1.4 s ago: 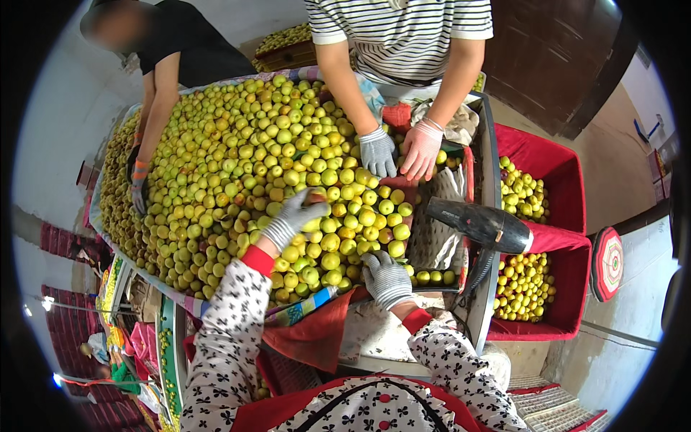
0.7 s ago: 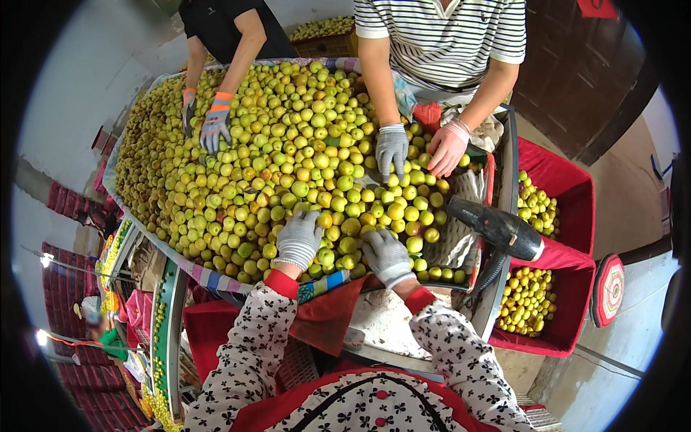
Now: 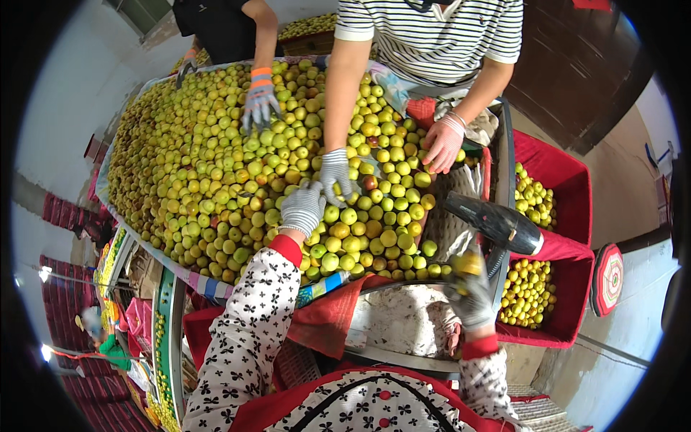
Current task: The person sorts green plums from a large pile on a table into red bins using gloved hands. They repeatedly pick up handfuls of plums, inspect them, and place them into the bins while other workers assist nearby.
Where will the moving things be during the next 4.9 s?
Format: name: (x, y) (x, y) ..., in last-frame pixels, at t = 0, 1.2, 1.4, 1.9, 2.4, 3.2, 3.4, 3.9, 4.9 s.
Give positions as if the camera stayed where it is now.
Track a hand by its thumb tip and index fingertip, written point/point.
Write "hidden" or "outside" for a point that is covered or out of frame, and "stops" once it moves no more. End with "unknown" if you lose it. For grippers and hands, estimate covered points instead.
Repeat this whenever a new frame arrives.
handful of yellow-green plums: hidden (339, 301) (309, 300) stops
yellow plum: hidden hidden (371, 244) (551, 292) hidden hidden hidden hidden hidden
left hand: (322, 199)/(317, 190) (327, 285)/(344, 272) (290, 288)/(314, 282) (286, 291)/(300, 279) stops
right hand: (471, 274)/(466, 249) (359, 284)/(354, 255) (382, 215)/(361, 227) (497, 283)/(487, 246) (316, 243)/(308, 229) (354, 222)/(357, 200) (345, 218)/(346, 201) (349, 205)/(344, 182) (330, 200)/(330, 185)

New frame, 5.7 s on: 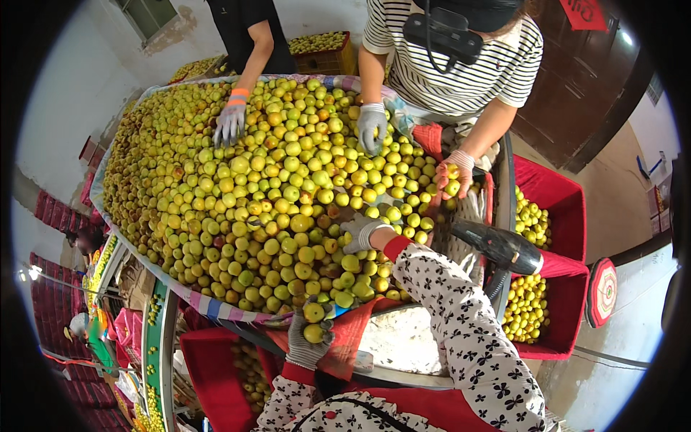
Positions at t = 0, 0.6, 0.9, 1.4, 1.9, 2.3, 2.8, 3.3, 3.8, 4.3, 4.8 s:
handful of yellow-green plums: (313, 322) (308, 347) (240, 378) hidden hidden hidden hidden hidden hidden hidden hidden
red-blushed yellow plum: hidden hidden hidden hidden (399, 265) (476, 306) hidden hidden hidden hidden hidden
left hand: (294, 309)/(312, 299) (281, 343)/(309, 323) (223, 382)/(233, 357) (230, 382)/(235, 378) (294, 304)/(289, 290) (351, 244)/(346, 227) (397, 266)/(398, 246) (344, 290)/(352, 262) (385, 249)/(386, 236) (392, 249)/(392, 237) (243, 339)/(235, 326)
right hand: (345, 253)/(343, 228) (308, 355)/(304, 330) (309, 334)/(302, 314) (382, 281)/(379, 274) (401, 263)/(402, 251) (491, 299)/(467, 298) (432, 295)/(430, 287) (393, 292)/(398, 266) (406, 285)/(410, 274) (402, 286)/(404, 277) (399, 288)/(402, 279)

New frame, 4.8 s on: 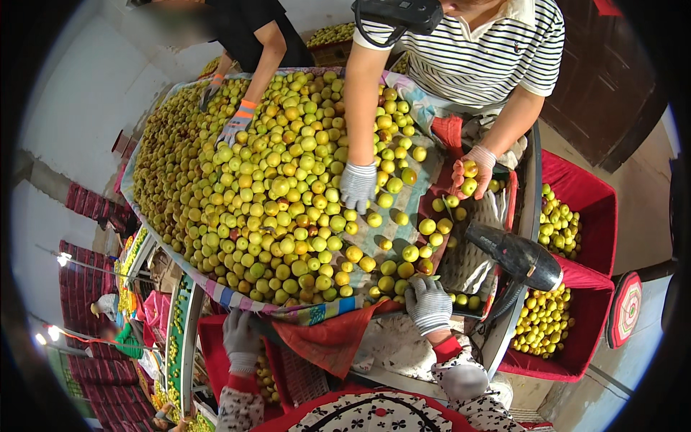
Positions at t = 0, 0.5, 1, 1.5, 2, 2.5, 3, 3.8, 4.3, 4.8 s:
pair of green plums: hidden hidden hidden hidden hidden (425, 282) (423, 282) (425, 285) (428, 281) (359, 319)
small handful of yellow plums: hidden hidden hidden hidden hidden hidden (380, 208) (328, 326) (268, 367) (328, 350)
left hand: (254, 326)/(248, 313) (404, 255)/(401, 236) (335, 214)/(334, 205) (352, 237)/(358, 226) (378, 248)/(372, 227) (378, 209)/(386, 192) (391, 217)/(384, 201) (316, 304)/(319, 298) (255, 354)/(253, 352) (332, 348)/(328, 337)
right hand: (410, 290)/(414, 280) (411, 288)/(416, 280) (410, 288)/(415, 281) (410, 287)/(416, 280) (417, 275)/(419, 265) (448, 266)/(424, 264) (444, 264)/(419, 263) (438, 264)/(417, 265) (441, 255)/(416, 264) (350, 304)/(340, 298)

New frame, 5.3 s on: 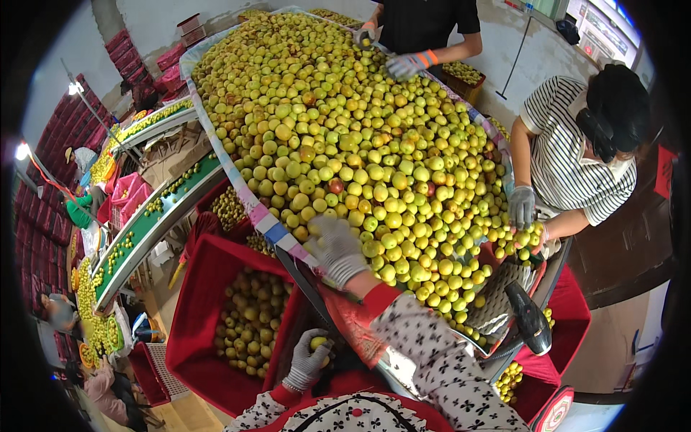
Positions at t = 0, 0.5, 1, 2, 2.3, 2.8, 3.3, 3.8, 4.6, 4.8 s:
small handful of yellow plums: (320, 347) (331, 325) (439, 364) hidden hidden hidden hidden hidden hidden hidden
handful of large green plums: hidden hidden hidden hidden (436, 192) (370, 298) (369, 303) (378, 303) (392, 299) (384, 293)
left hand: (328, 346)/(326, 334) (316, 304)/(332, 301) (445, 374)/(464, 353) (438, 191)/(437, 171) (439, 200)/(438, 182) (356, 268)/(378, 282) (348, 277)/(383, 289) (361, 273)/(389, 282) (366, 273)/(398, 271) (354, 269)/(398, 271)
right hand: (308, 242)/(308, 225) (377, 264)/(372, 252) (458, 353)/(435, 345) (519, 396)/(508, 384) (467, 313)/(475, 299) (446, 275)/(450, 267) (412, 268)/(410, 251) (405, 250)/(401, 237) (428, 196)/(433, 183) (430, 215)/(435, 204)

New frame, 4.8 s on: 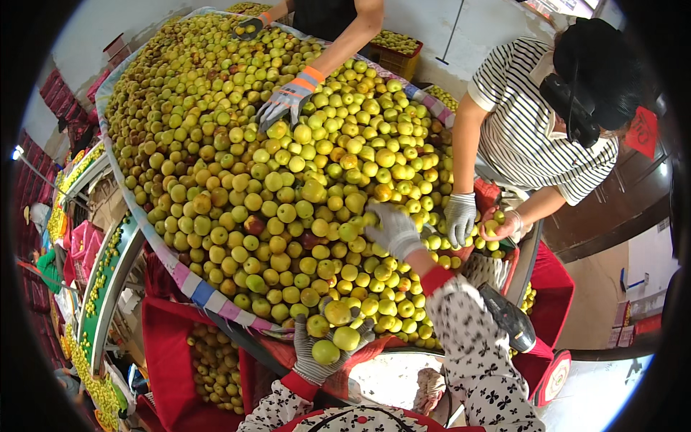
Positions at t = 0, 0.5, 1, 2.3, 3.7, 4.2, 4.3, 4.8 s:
handful of large green plums: (331, 332) (333, 326) (337, 327) (339, 328) (343, 332) (281, 362) (253, 366) hidden
yellow-green plum: (370, 219) (442, 339) hidden hidden hidden hidden hidden hidden
orange-yellow plum: hidden hidden hidden hidden (381, 255) (287, 368) (244, 364) hidden
left hand: (292, 314)/(342, 304) (297, 308)/(347, 304) (306, 307)/(349, 306) (305, 308)/(341, 300) (306, 309)/(344, 301) (252, 346)/(283, 332) (225, 364)/(252, 344) (188, 327)/(183, 315)
right hand: (366, 229)/(371, 212) (446, 346)/(446, 331) (456, 367)/(463, 357) (363, 225)/(360, 213) (375, 269)/(381, 244) (308, 384)/(299, 353) (319, 369)/(315, 345) (416, 274)/(417, 267)

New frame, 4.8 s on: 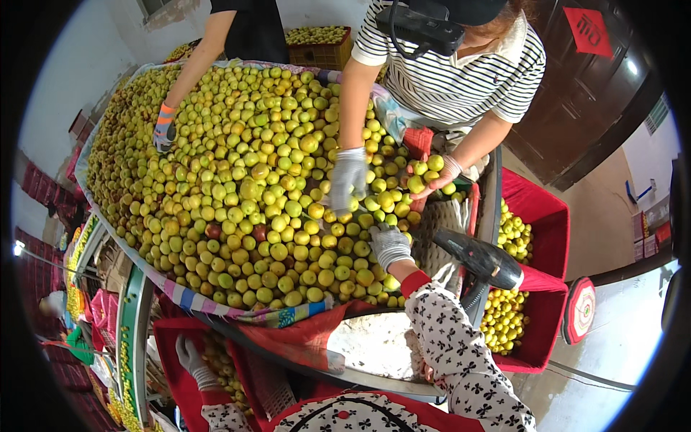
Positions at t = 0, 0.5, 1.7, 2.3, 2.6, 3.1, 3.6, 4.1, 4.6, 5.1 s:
handful of yellow-green plums: hidden hidden (287, 184) (323, 217) (264, 242) (265, 317) (284, 321) (306, 334) (263, 321) (270, 317)
red-blushed yellow plum: hidden hidden hidden hidden hidden hidden hidden (329, 297) (268, 300) (276, 298)
left hand: (192, 338)/(187, 329) (316, 164)/(316, 149) (299, 198)/(287, 181) (331, 232)/(327, 215) (254, 225)/(272, 222) (231, 308)/(268, 296) (250, 311)/(283, 302) (271, 312)/(309, 306) (231, 312)/(266, 295) (235, 308)/(267, 293)
right hand: (375, 239)/(377, 233) (367, 288)/(368, 279) (371, 280)/(372, 273) (363, 285)/(362, 277) (300, 305)/(289, 296) (372, 278)/(363, 256) (285, 241)/(281, 235) (327, 309)/(326, 277) (305, 295)/(299, 287) (358, 267)/(355, 255)

